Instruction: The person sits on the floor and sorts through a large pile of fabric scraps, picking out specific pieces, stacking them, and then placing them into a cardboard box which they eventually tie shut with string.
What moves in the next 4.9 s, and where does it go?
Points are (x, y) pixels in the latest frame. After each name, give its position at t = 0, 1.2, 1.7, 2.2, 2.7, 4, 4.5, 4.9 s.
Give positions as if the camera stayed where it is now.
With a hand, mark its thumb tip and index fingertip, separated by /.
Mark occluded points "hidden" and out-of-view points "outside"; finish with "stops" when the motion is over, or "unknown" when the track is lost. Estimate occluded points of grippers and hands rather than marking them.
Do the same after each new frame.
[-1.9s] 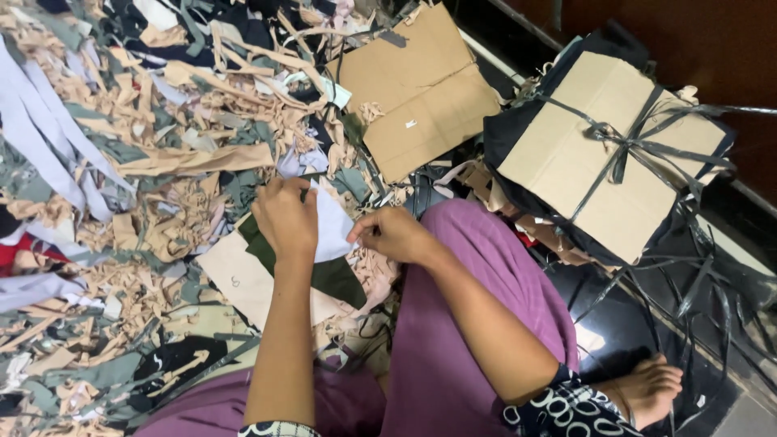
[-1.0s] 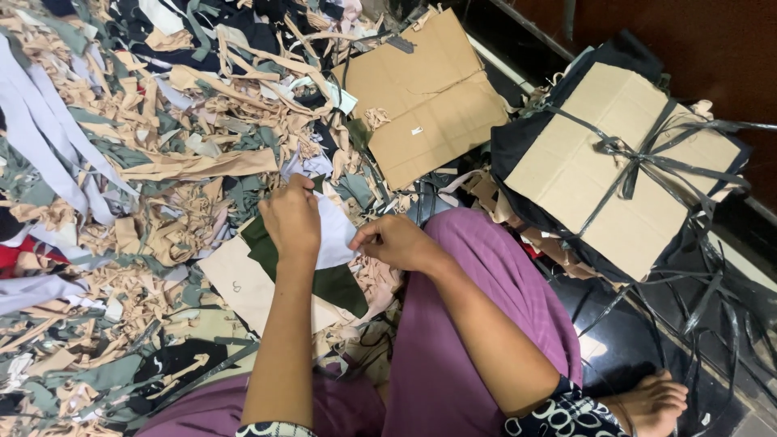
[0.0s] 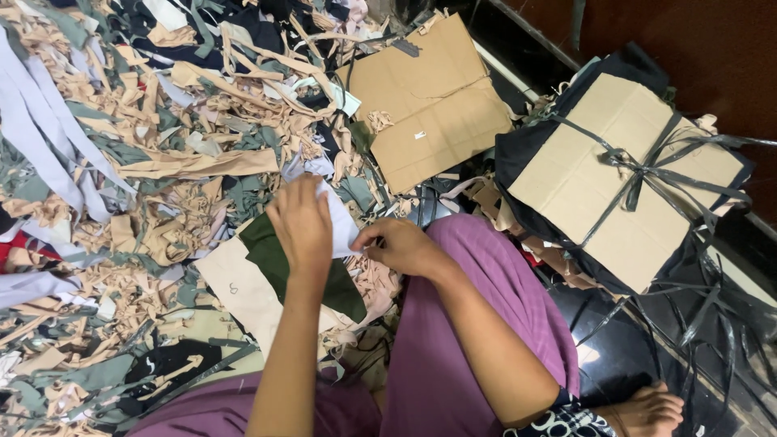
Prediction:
light blue fabric scrap: hidden (21, 285) (21, 285) (21, 285) (76, 304) (357, 279) stops
left hand: (326, 197)/(321, 182) (70, 375)/(57, 368) (60, 385)/(49, 384) (75, 372)/(59, 367) (56, 356)/(124, 300) (347, 315)/(353, 308) (350, 315)/(349, 300) (361, 291)/(337, 258)
right hand: (364, 252)/(352, 250) (170, 344)/(151, 344) (174, 317)/(153, 307) (84, 298)/(48, 280) (54, 304)/(58, 293) (384, 269)/(377, 270) (386, 278)/(382, 270) (381, 281)/(375, 272)

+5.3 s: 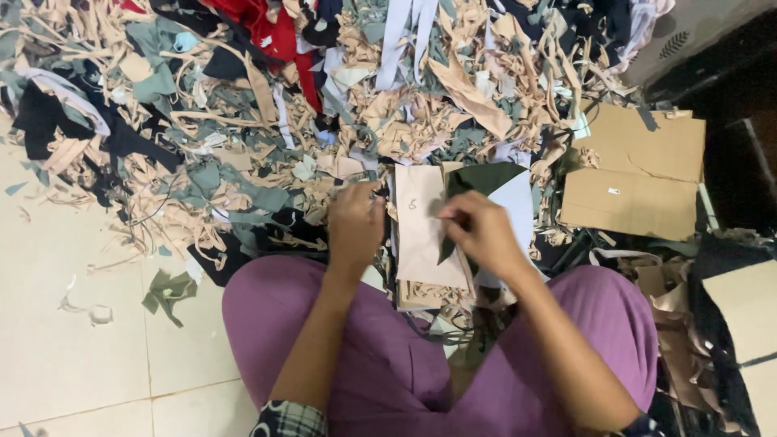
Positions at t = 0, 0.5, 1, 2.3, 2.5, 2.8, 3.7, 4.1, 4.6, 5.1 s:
pale pink fabric strip: (344, 168) (354, 172) (350, 180) (486, 292) stops
dark green fabric piece: (476, 182) (476, 182) (476, 182) (476, 182) (476, 182) (476, 182) (476, 182) (476, 182) (476, 182) (521, 205)
left hand: (381, 204)/(383, 190) (329, 212)/(321, 198) (340, 192)/(338, 180) (463, 283)/(460, 277) (451, 283)/(449, 276) (451, 282)/(448, 274) (470, 238)/(469, 200) (555, 208)/(558, 194) (605, 189)/(606, 153) (526, 223)/(522, 186)
right hand: (437, 225)/(435, 217) (356, 182)/(350, 174) (353, 181)/(350, 177) (517, 291)/(517, 280) (516, 296)/(516, 286) (517, 291)/(523, 276) (487, 225)/(500, 191) (597, 219)/(613, 222) (676, 181)/(702, 171) (553, 216)/(559, 193)

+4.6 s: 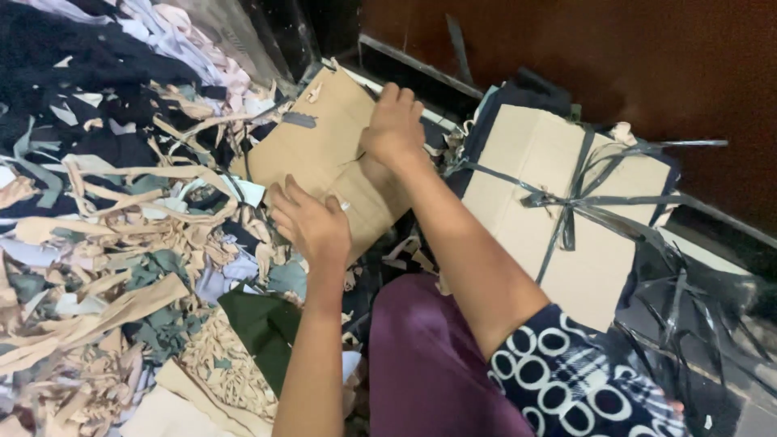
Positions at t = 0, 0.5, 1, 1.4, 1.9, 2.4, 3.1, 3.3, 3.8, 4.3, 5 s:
dark green fabric piece: (265, 330) (269, 307) (231, 341) (201, 340) (224, 358) (243, 366) (242, 340) (244, 346) (250, 347) (240, 331) (240, 331)
left hand: (329, 199)/(288, 179) (283, 324)/(232, 316) (205, 395)/(202, 377) (142, 406)/(142, 385) (118, 402)/(116, 384) (167, 396)/(139, 386) (179, 416)/(152, 410) (171, 400)/(147, 406) (168, 389)/(182, 388) (230, 383)/(191, 365) (246, 402)/(200, 381)
right hand: (372, 133)/(381, 102) (288, 305)/(265, 289) (218, 347)/(202, 345) (209, 371)/(196, 344) (186, 374)/(137, 368) (142, 389)/(150, 387) (260, 314)/(243, 306) (223, 319)/(204, 305) (202, 318)/(222, 315) (243, 369)/(220, 333) (267, 311)/(255, 292)

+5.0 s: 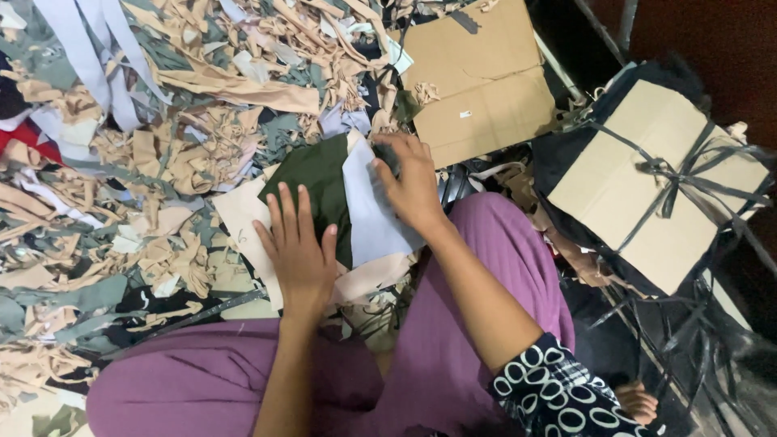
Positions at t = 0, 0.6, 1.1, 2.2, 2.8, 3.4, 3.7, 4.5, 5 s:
pale pink fabric strip: (370, 277) (370, 277) (370, 277) (356, 278) (351, 280) (357, 276) (369, 265) (369, 258) (368, 256)
left hand: (334, 222)/(303, 188) (328, 279)/(310, 252) (318, 278)/(305, 255) (331, 297)/(318, 279) (352, 318)/(336, 301) (355, 317)/(350, 311) (353, 304)/(346, 311) (342, 307)/(342, 296) (340, 301)/(339, 300)
right hand: (375, 162)/(373, 141) (362, 205)/(363, 190) (351, 207)/(355, 187) (372, 289)/(359, 276) (366, 306)/(363, 290) (374, 300)/(377, 287) (376, 310)/(381, 298) (365, 298)/(370, 293) (361, 302)/(359, 293)

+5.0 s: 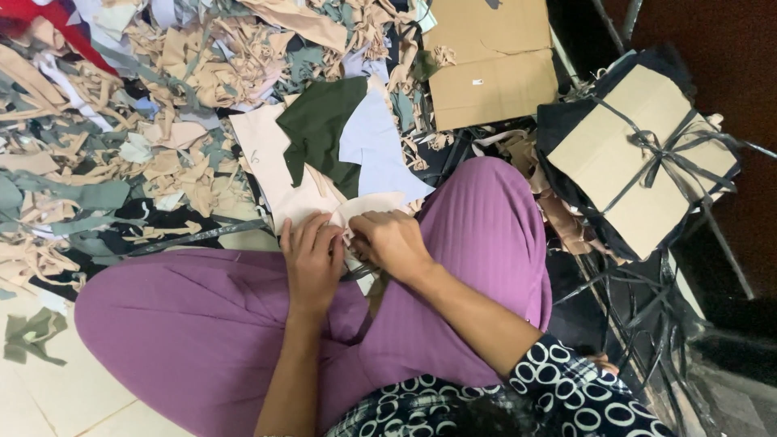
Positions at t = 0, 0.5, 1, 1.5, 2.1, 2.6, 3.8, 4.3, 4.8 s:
pale pink fabric strip: (367, 206) (343, 219) (341, 222) (358, 222) (358, 222) (358, 222) hidden hidden hidden
brown cardboard sheet with white sticker: (490, 57) (490, 57) (490, 57) (490, 57) (490, 57) (490, 57) (495, 50) (511, 40) (521, 37)
left hand: (339, 237)/(339, 234) (334, 245)/(337, 243) (343, 248)/(342, 229) (337, 192)/(333, 164) (341, 164)/(329, 127) (411, 97)/(407, 70) (448, 49)/(426, 60) (437, 46)/(425, 48) (454, 50)/(447, 45)
right hand: (358, 242)/(357, 232) (356, 228)/(355, 215) (359, 230)/(354, 221) (352, 175)/(348, 148) (343, 159)/(337, 121) (469, 42)/(476, 15) (559, 34)/(561, 24) (591, 11)/(582, 8) (606, 10)/(600, 2)

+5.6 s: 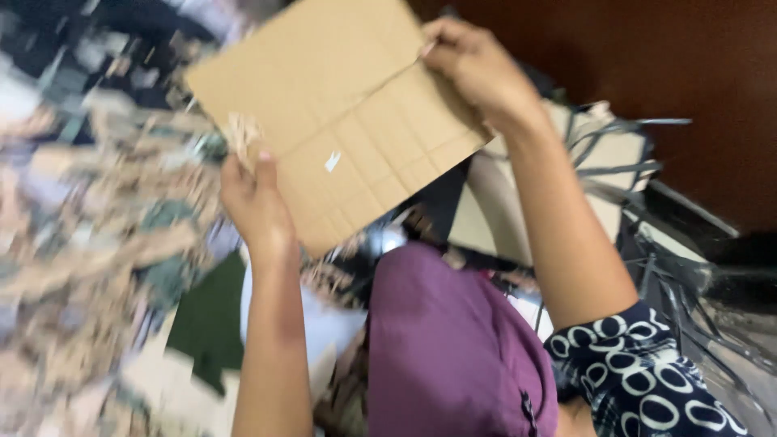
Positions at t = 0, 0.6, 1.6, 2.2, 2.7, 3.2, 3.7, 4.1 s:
brown cardboard sheet with white sticker: (340, 115) (245, 343) (248, 347) (251, 345) (250, 349) (253, 350) stops
left hand: (261, 156)/(257, 158) (166, 417)/(153, 402) (261, 353)/(228, 330) stops
right hand: (423, 56)/(418, 55) (304, 275)/(299, 273) (246, 328)/(238, 287) (358, 173)/(368, 184) (257, 327)/(241, 288) (315, 270)/(297, 259) (345, 261)/(345, 256) (351, 229)/(340, 219)

